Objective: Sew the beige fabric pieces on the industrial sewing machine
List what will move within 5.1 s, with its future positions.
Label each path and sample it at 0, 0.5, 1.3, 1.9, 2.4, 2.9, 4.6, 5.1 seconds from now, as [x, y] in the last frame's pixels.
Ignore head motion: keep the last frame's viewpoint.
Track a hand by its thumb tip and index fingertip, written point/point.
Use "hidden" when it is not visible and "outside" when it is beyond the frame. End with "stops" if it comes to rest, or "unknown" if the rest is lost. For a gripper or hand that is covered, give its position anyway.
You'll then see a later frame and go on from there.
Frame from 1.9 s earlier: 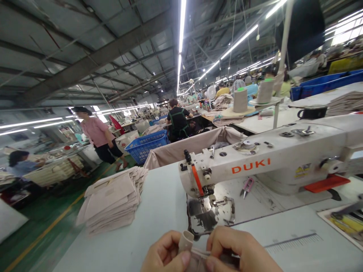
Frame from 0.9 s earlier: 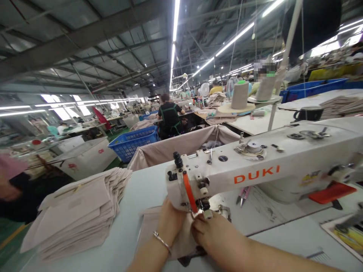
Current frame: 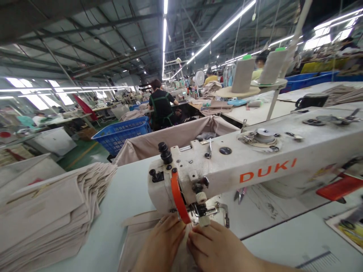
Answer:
beige fabric piece: [153, 245] [155, 245] [155, 249] [152, 247] [149, 235] [151, 235] [149, 234] [147, 233]
left hand: [177, 229]/[191, 225] [179, 228]/[189, 220] [180, 252]/[192, 236] [180, 248]/[197, 239] [178, 243]/[194, 230] [187, 245]/[198, 242] [184, 236]/[193, 233] [182, 230]/[190, 225]

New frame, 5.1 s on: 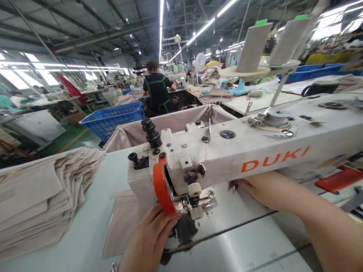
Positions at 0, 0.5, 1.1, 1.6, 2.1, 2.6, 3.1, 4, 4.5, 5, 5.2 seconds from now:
beige fabric piece: [133, 224] [131, 223] [131, 222] [130, 222] [130, 222] [132, 223] [132, 223] [137, 215] [136, 213] [134, 211] [134, 208]
pink thread snips: [234, 185] [215, 193] hidden hidden hidden hidden [230, 197] stops
left hand: [172, 220]/[181, 215] [172, 220]/[180, 218] [175, 224]/[184, 219] [177, 222]/[184, 224] [177, 223]/[184, 224] [177, 233]/[176, 241] [172, 222]/[182, 214] [175, 226]/[185, 219] [171, 227]/[186, 222] [170, 220]/[184, 221] [169, 214]/[183, 215]
right hand: [243, 184]/[231, 181] [224, 192]/[219, 194] [193, 222]/[188, 226] [195, 223]/[186, 224] [194, 224]/[191, 230] [205, 211]/[203, 215] [186, 232]/[184, 235] [187, 240]/[183, 238] [193, 243]/[184, 237] [197, 230]/[191, 232] [196, 227]/[189, 226]

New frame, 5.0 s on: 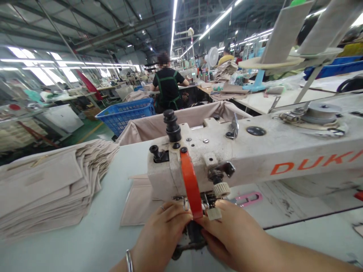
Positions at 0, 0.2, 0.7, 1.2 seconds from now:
beige fabric piece: [146, 204] [146, 201] [144, 200] [139, 230]
left hand: [182, 217]/[196, 219] [181, 211]/[194, 213] [177, 203]/[185, 212] [180, 229]/[194, 221]

